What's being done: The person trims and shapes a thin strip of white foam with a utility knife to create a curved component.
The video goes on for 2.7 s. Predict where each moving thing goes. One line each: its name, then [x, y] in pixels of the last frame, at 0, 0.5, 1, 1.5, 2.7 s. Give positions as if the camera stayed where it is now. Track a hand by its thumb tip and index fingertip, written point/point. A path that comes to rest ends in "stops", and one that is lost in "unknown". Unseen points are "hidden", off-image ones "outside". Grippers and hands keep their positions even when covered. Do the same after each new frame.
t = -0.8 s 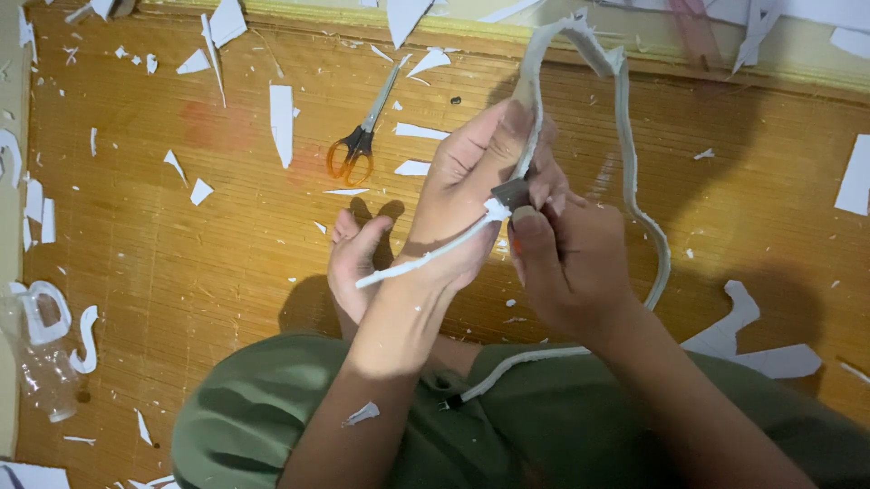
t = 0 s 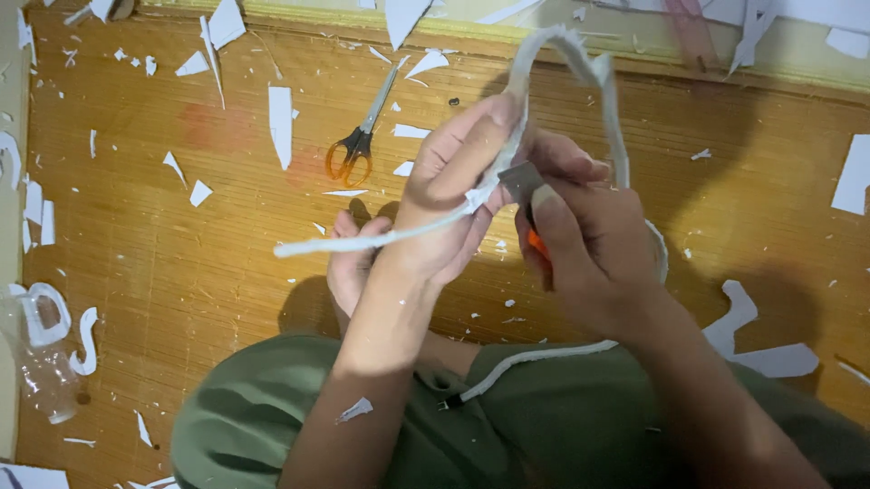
long white flexible strip: [518, 122] [510, 117] [494, 124] [506, 136] [504, 143]
black and orange utility knife: [531, 208] [546, 208] [528, 223] [568, 208] [499, 237]
left hand: [501, 115]/[540, 132] [510, 113]/[531, 133] [482, 99]/[505, 138] [501, 115]/[505, 172] [496, 103]/[509, 152]
right hand: [544, 202]/[533, 255] [503, 259]/[555, 271] [490, 266]/[532, 259] [563, 227]/[569, 247] [513, 257]/[488, 261]

